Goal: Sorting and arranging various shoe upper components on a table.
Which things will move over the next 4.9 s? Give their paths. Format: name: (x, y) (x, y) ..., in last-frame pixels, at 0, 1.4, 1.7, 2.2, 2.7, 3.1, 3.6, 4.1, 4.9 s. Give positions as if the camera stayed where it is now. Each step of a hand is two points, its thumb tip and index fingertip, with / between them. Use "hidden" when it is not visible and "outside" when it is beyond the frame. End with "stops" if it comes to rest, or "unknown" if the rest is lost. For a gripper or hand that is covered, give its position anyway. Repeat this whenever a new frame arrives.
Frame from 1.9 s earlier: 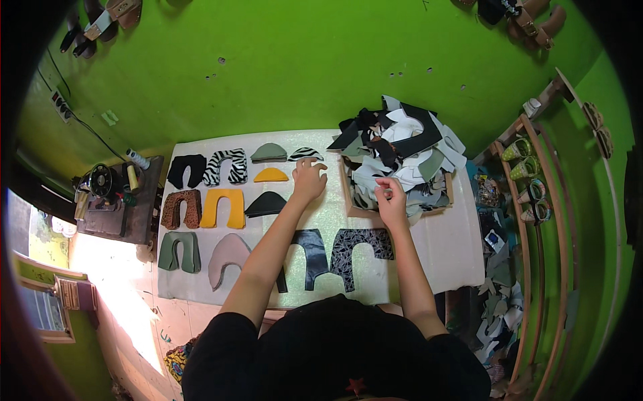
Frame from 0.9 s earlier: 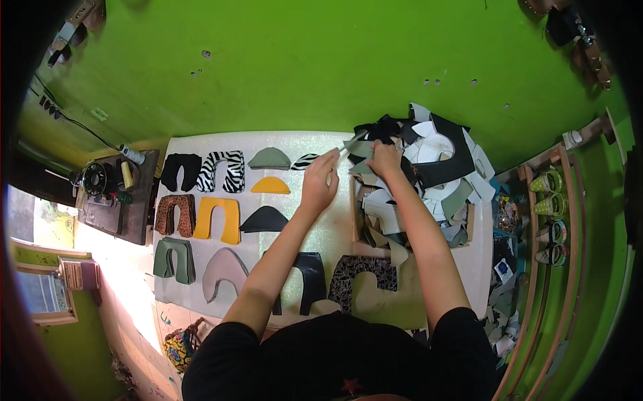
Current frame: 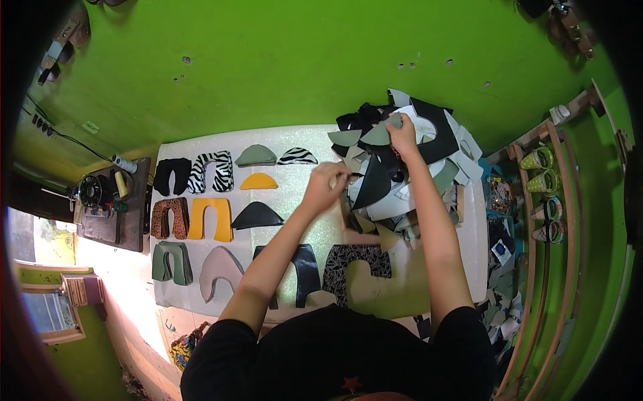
green half-moon piece: (381, 132) (343, 170) (337, 194) (310, 212) (294, 209) (287, 207) (272, 172) (255, 155) (262, 155)
left hand: (345, 178)/(349, 173) (331, 165)/(345, 156) (324, 190)/(338, 176) (300, 212)/(311, 196) unknown
right hand: (388, 123)/(390, 116) (349, 164)/(359, 159) (342, 186)/(353, 180) (309, 208)/(320, 197) (294, 205)/(304, 192) (289, 200)/(302, 185) (287, 176)/(291, 177) (257, 150)/(263, 149) (271, 157)/(279, 152)

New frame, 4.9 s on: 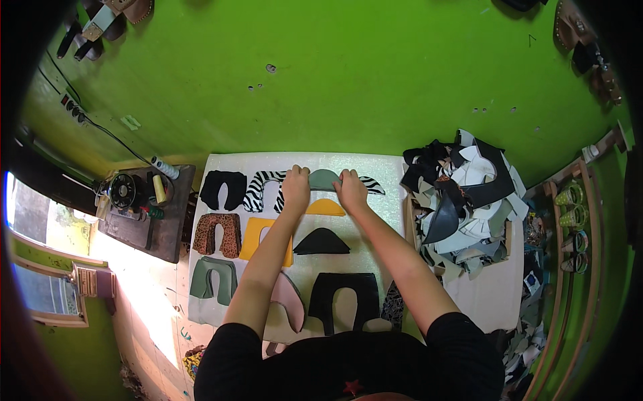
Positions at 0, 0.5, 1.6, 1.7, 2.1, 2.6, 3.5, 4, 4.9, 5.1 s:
black half-moon leather piece: (442, 222) hidden (438, 216) (434, 217) (452, 239) (445, 244) hidden hidden hidden hidden
black U-shaped fabric piece: hidden hidden hidden hidden (429, 164) (424, 164) (435, 167) (423, 208) (394, 222) (400, 221)
black U-shaped fabric piece: hidden hidden hidden hidden hidden hidden hidden (436, 163) (422, 158) (437, 157)
left hand: (307, 181)/(307, 175) (352, 208)/(343, 190) (425, 225)/(425, 219) (425, 223)/(423, 216) (435, 242)/(442, 234) (429, 250)/(438, 245) (437, 239)/(439, 236) (417, 203)/(426, 206) (386, 213)/(388, 205) (396, 208)/(399, 205)
right hand: (335, 183)/(343, 179) (424, 202)/(427, 199) (464, 224)/(462, 220) (465, 211)/(464, 207) (457, 168)/(456, 163) (429, 174)/(425, 172) (443, 156)/(444, 151) (422, 215)/(426, 203) (434, 143)/(438, 140) (450, 144)/(449, 142)

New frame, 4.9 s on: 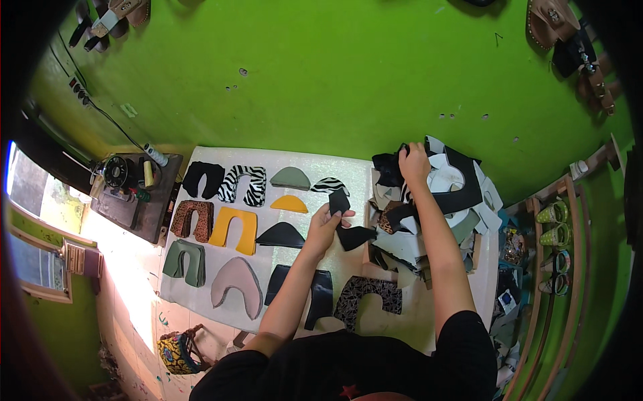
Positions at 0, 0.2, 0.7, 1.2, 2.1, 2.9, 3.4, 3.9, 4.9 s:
black U-shaped fabric piece: (347, 221) (350, 219) (344, 236) (329, 289) (293, 275) (271, 281) (265, 273) (254, 257) (213, 212)
black U-shaped fabric piece: (391, 163) (402, 162) (404, 235) (368, 305) (372, 278) hidden hidden hidden hidden
left hand: (342, 211)/(346, 205) (350, 208)/(355, 205) (341, 226)/(352, 216) (328, 248)/(356, 265) (269, 244)/(304, 237) (265, 252)/(282, 232) (268, 248)/(268, 232) (267, 245)/(252, 227) (207, 220)/(211, 210)
right hand: (405, 149)/(410, 147) (418, 151)/(418, 149) (401, 214)/(406, 215) (349, 286)/(352, 276) (383, 249)/(393, 247) (282, 288)/(286, 270) (276, 290)/(280, 265) (278, 281)/(264, 262) (228, 203)/(232, 203)

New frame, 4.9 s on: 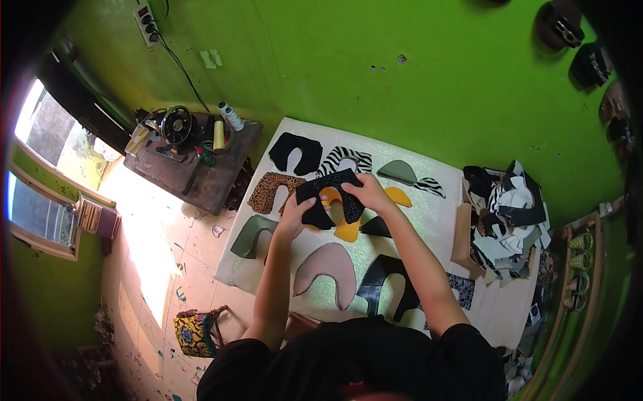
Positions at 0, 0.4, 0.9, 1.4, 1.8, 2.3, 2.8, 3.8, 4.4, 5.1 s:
black U-shaped fabric piece: (329, 191) (304, 176) (292, 151) stops
black half-moon leather piece: hidden hidden hidden hidden hidden hidden hidden (517, 171) (477, 229) (448, 257)
left hand: (315, 200)/(316, 189) (283, 172)/(292, 171) (276, 145)/(272, 143) (276, 151)/(278, 142) (292, 161)/(296, 149) (393, 206)/(398, 195) (479, 255)/(485, 241) (469, 271)/(477, 254) (456, 222)/(459, 210) (423, 244)/(439, 250)
right hand: (343, 185)/(343, 186) (320, 176)/(325, 175) (307, 154)/(312, 149) (310, 165)/(313, 158) (319, 188)/(321, 173) (427, 238)/(432, 228) (500, 226)/(505, 219) (524, 185)/(527, 182) (489, 245)/(494, 236) (465, 275)/(470, 267)

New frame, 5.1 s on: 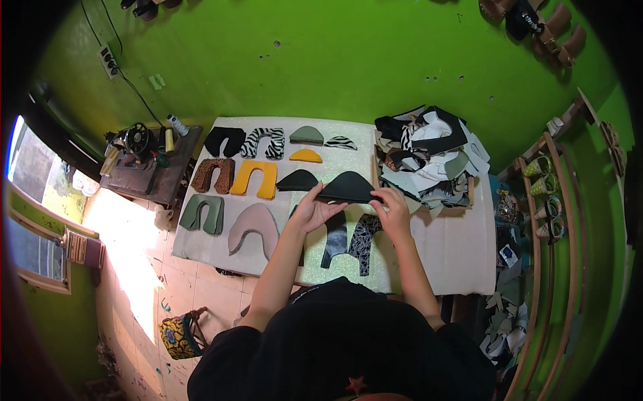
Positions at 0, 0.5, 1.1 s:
black half-moon leather piece: (348, 187) (334, 186) (323, 192)
left hand: (318, 179)/(340, 184) (299, 173)/(331, 178) (303, 172)/(327, 181)
right hand: (372, 202)/(376, 194) (360, 197)/(366, 189) (350, 200)/(353, 192)

